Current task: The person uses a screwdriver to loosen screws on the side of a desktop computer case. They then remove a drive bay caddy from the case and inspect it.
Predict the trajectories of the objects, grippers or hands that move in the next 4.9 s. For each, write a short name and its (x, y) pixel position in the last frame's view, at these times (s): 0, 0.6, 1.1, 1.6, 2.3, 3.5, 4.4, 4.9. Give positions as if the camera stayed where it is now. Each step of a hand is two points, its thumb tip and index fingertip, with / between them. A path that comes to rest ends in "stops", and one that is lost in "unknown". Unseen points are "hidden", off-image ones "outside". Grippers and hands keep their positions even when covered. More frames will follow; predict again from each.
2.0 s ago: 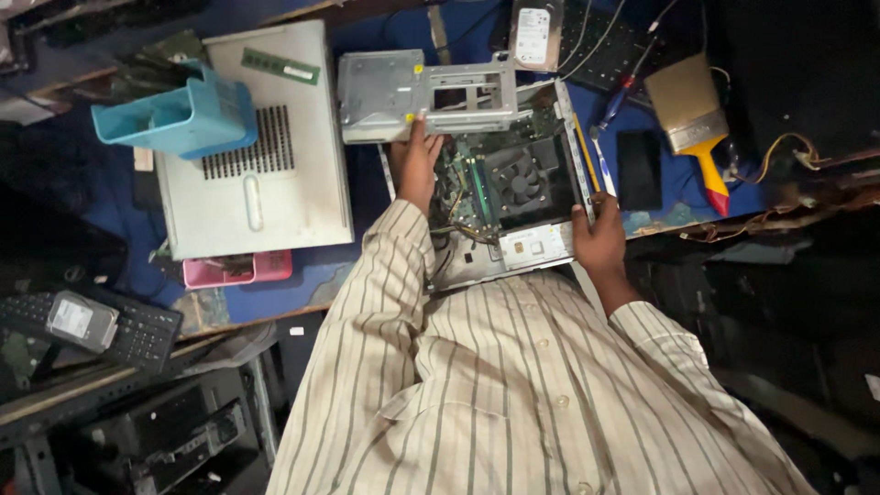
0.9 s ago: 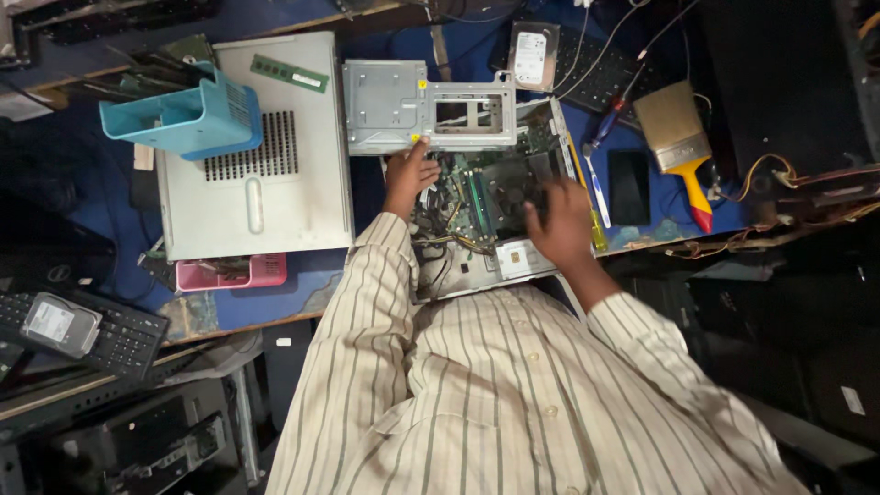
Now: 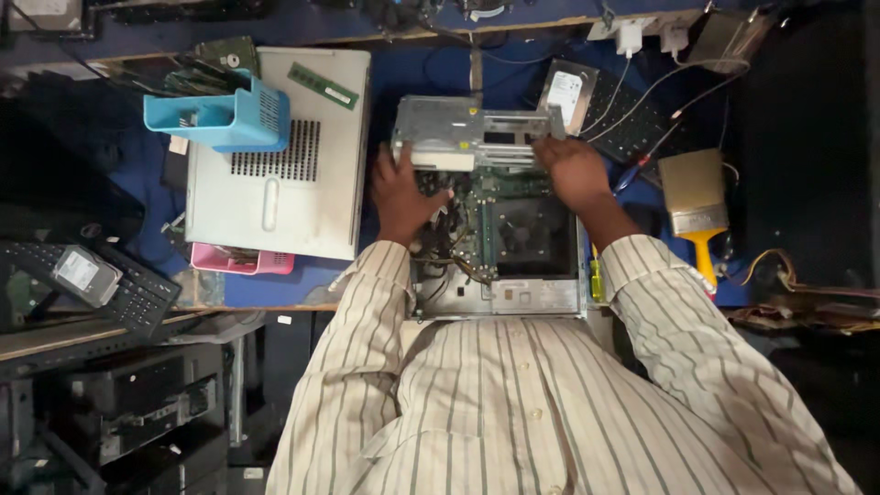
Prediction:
silver metal drive bay caddy: (474, 133) (480, 123) (499, 156) (540, 227) (578, 244) (587, 286) (534, 286) (478, 264)
left hand: (447, 194)/(406, 147) (435, 263)/(425, 249) (444, 286)/(435, 274) (485, 254)/(479, 229) (559, 321)/(531, 271) (576, 347)/(562, 278) (490, 317)/(471, 281) (426, 291)/(436, 242)
right hand: (550, 165)/(539, 149) (510, 164)/(533, 149) (565, 171)/(575, 177) (660, 242)/(628, 251) (602, 242)/(574, 240) (667, 240)/(620, 241) (681, 354)/(658, 235) (556, 318)/(600, 258)

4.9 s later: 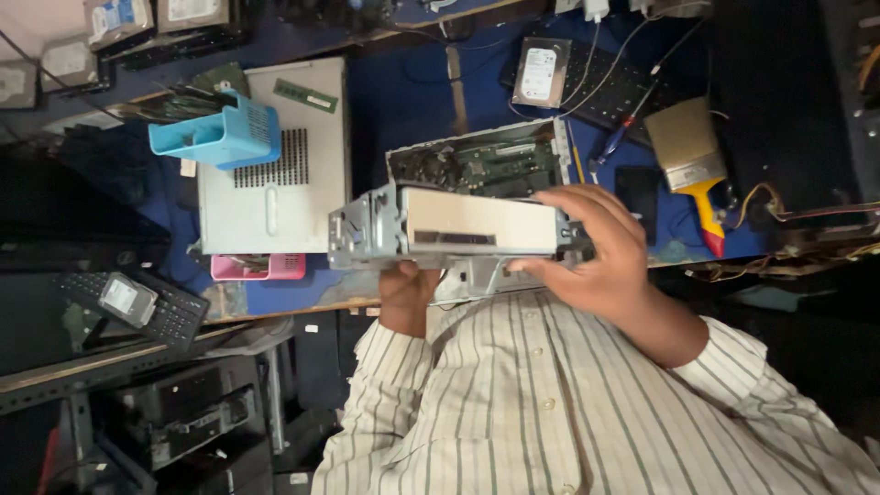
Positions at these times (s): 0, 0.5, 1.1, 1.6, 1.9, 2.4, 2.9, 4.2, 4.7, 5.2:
silver metal drive bay caddy: (451, 231) (450, 212) (462, 214) (450, 221) (449, 223) (442, 221) (456, 252) (434, 254) (439, 254) (442, 251)
left hand: (407, 264)/(414, 218) (425, 252)/(415, 212) (411, 245)/(412, 214) (379, 243)/(399, 214) (383, 246)/(397, 216) (372, 247)/(400, 221) (302, 269)/(385, 232) (313, 295)/(367, 220) (358, 274)/(366, 221) (373, 270)/(375, 224)
right hand: (513, 262)/(542, 197) (513, 256)/(539, 200) (519, 227)/(518, 203) (516, 223)/(507, 214) (513, 226)/(507, 215) (487, 245)/(495, 219) (480, 293)/(483, 285) (497, 241)/(480, 232) stops

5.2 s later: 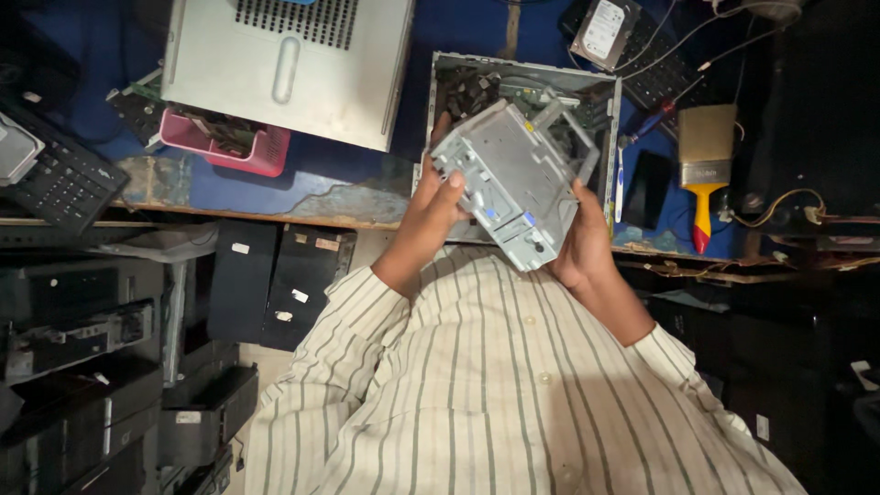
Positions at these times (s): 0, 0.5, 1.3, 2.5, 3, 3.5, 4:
silver metal drive bay caddy: (516, 176) (548, 164) (534, 152) (507, 142) (512, 144) (500, 148) (506, 122)
left hand: (455, 173)/(444, 124) (425, 187)/(446, 158) (413, 170)/(447, 152) (414, 169)/(428, 149) (434, 170)/(434, 150) (481, 181)/(436, 124) (509, 214)/(444, 122)
right hand: (578, 182)/(535, 176) (598, 201)/(565, 184) (539, 217)/(541, 186) (521, 204)/(506, 208) (529, 208)/(512, 211) (536, 202)/(504, 197) (529, 205)/(501, 205)

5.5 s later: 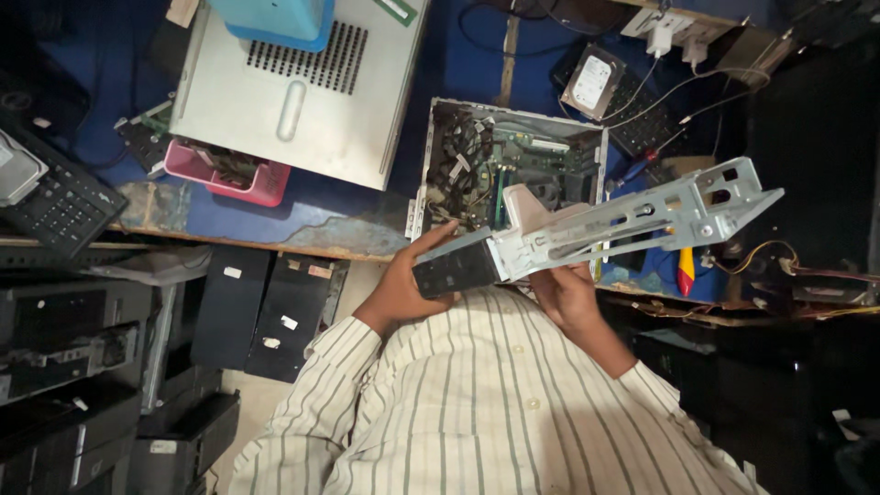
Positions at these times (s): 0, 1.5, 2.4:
silver metal drive bay caddy: (564, 237) (488, 189) (490, 164)
left hand: (452, 297)/(455, 223) (445, 258)/(460, 260) (443, 222)/(441, 215)
right hand: (551, 258)/(543, 235) (518, 236)/(507, 229) (514, 217)/(504, 215)

